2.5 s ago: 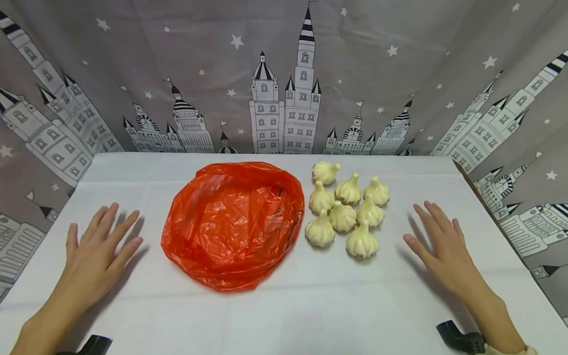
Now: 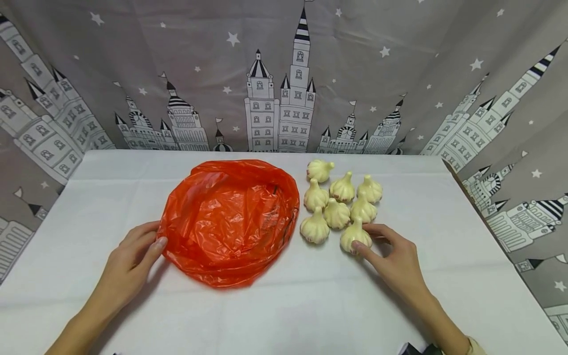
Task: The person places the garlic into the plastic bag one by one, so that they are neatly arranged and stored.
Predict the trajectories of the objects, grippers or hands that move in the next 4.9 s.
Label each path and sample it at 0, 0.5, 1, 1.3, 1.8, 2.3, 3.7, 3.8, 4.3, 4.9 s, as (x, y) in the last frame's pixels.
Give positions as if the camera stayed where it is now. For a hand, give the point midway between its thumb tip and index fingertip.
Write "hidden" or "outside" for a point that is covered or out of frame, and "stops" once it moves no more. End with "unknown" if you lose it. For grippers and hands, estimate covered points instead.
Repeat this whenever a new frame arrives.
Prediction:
white garlic bulb: (355, 239) (354, 239) (357, 237) (355, 231) (346, 219) (331, 201) (257, 173) (254, 172) (240, 160) (227, 149)
left hand: (160, 237) (160, 237) (160, 237) (160, 237) (159, 237) (163, 232) (152, 229) (151, 229) (151, 229) (152, 216)
right hand: (347, 236) (344, 237) (348, 233) (347, 229) (338, 217) (324, 197) (246, 171) (244, 168) (230, 157) (217, 146)

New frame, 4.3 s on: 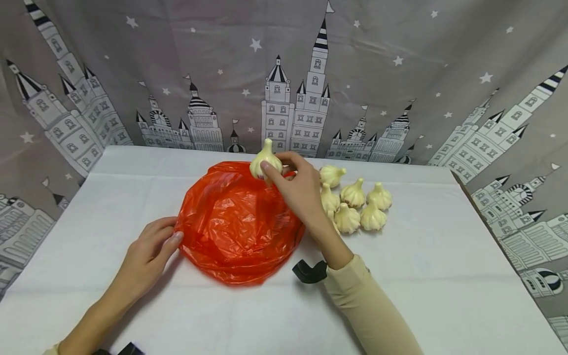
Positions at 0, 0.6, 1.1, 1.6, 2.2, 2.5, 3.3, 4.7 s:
white garlic bulb: (265, 164) (251, 153) (243, 167) (245, 172) (243, 178) stops
left hand: (175, 233) (175, 220) (177, 218) (182, 215) (179, 218) (175, 220) (172, 226) (175, 228)
right hand: (257, 160) (243, 150) (234, 164) (237, 170) (235, 176) (235, 178) (234, 182) (245, 187)

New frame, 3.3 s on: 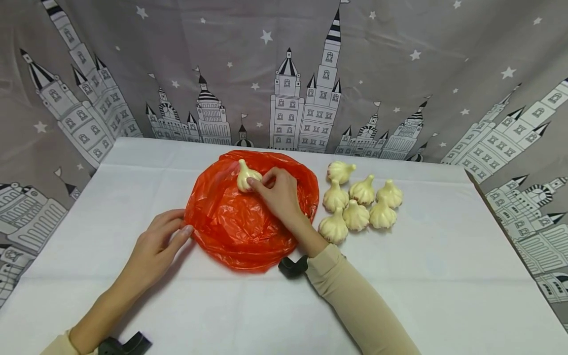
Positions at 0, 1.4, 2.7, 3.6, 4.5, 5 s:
right hand: (246, 181) (259, 187) (328, 193) (348, 198) (327, 210) (326, 210)

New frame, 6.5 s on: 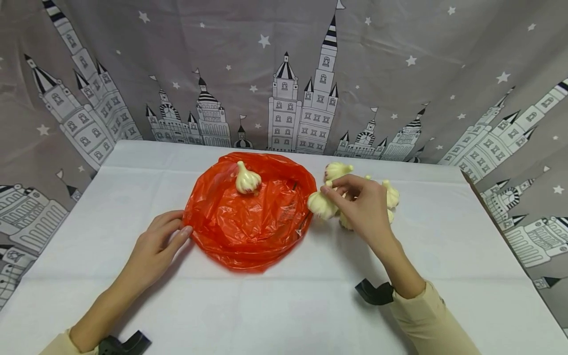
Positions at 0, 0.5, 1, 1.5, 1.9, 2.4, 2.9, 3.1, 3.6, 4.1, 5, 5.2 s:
white garlic bulb: (322, 203) (300, 188) (279, 177) (257, 169) (251, 166) (244, 158) (236, 164) (228, 172) (225, 181) (225, 185) (229, 182) (229, 182)
left hand: (184, 232) (184, 232) (184, 224) (183, 219) (183, 219) (181, 221) (181, 221) (182, 222) (182, 222) (184, 221) stops
right hand: (315, 189) (293, 172) (271, 161) (248, 152) (242, 148) (233, 141) (224, 147) (217, 155) (211, 165) (211, 169) (224, 150) (227, 150)

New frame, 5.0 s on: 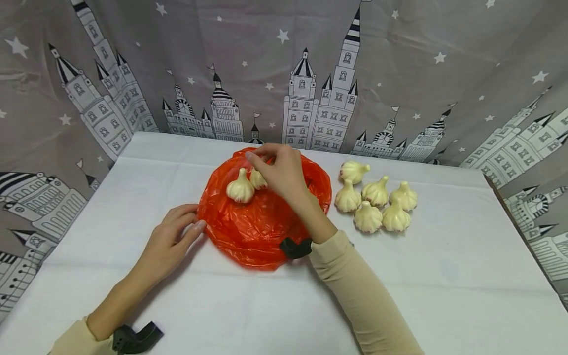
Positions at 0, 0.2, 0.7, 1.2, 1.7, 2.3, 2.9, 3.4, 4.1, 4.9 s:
right hand: (239, 156) (242, 156) (251, 159) (271, 164) (292, 173) (317, 177) (358, 179) (386, 179) (406, 183) (386, 195)

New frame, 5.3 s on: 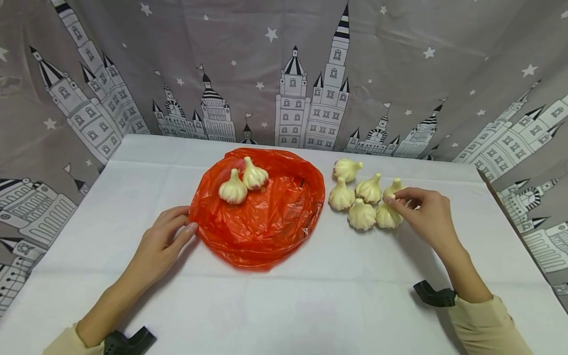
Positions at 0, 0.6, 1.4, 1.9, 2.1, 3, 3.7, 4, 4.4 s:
white garlic bulb: (389, 213) (397, 208) (396, 199) (382, 195) (375, 191) (325, 186) (288, 187) (278, 188) (256, 192)
right hand: (378, 199) (390, 193) (388, 181) (374, 176) (369, 174) (315, 167) (275, 170) (266, 169) (241, 174)

